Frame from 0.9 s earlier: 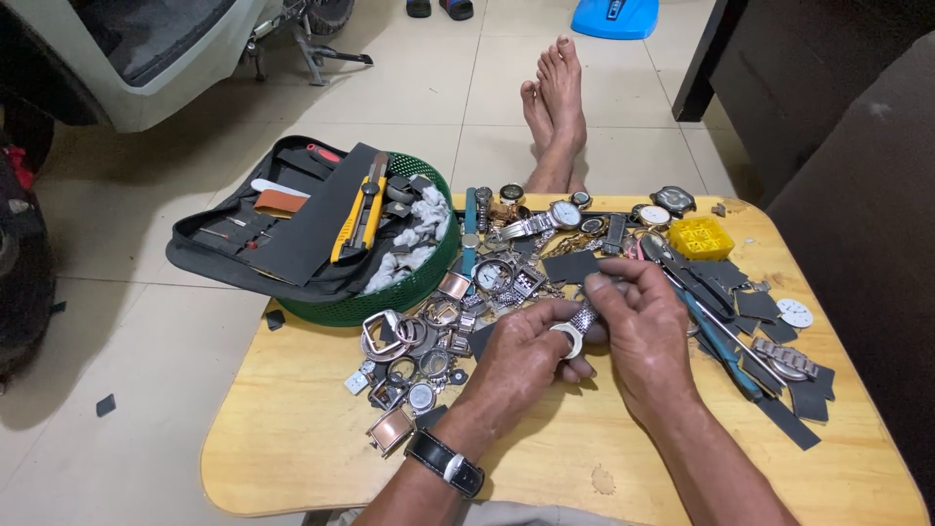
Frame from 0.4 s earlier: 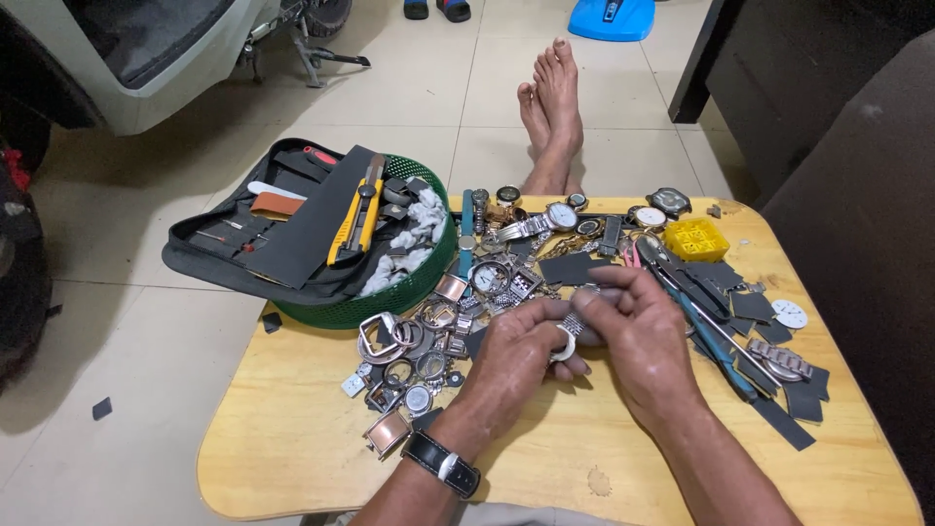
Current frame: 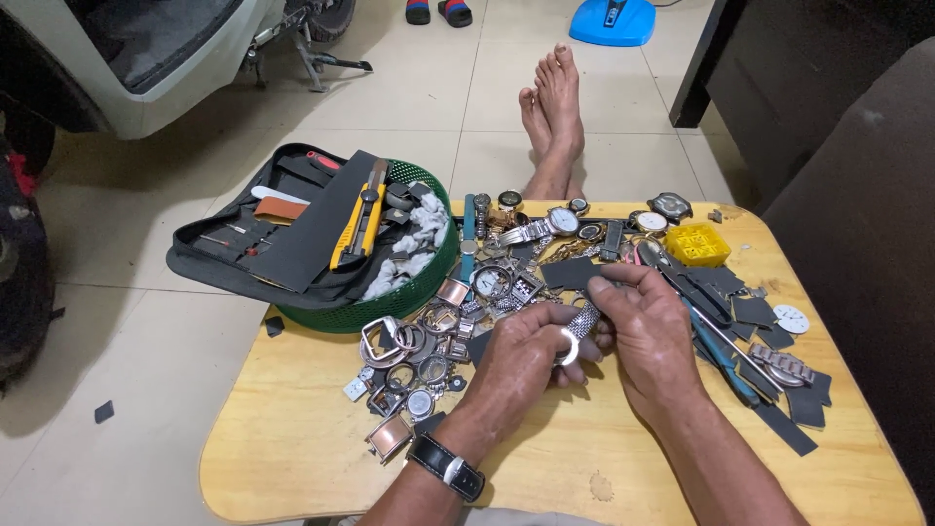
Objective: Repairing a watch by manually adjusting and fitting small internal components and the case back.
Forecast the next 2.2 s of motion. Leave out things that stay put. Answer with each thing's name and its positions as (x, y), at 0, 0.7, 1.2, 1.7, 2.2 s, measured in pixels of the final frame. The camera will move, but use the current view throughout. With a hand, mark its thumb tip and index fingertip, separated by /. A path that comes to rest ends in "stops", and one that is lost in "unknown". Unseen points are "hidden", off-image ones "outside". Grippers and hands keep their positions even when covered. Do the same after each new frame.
right hand: (596, 290)/(601, 271) (585, 300)/(580, 282) (591, 301)/(595, 272) (599, 289)/(605, 274) (548, 319)/(558, 291)

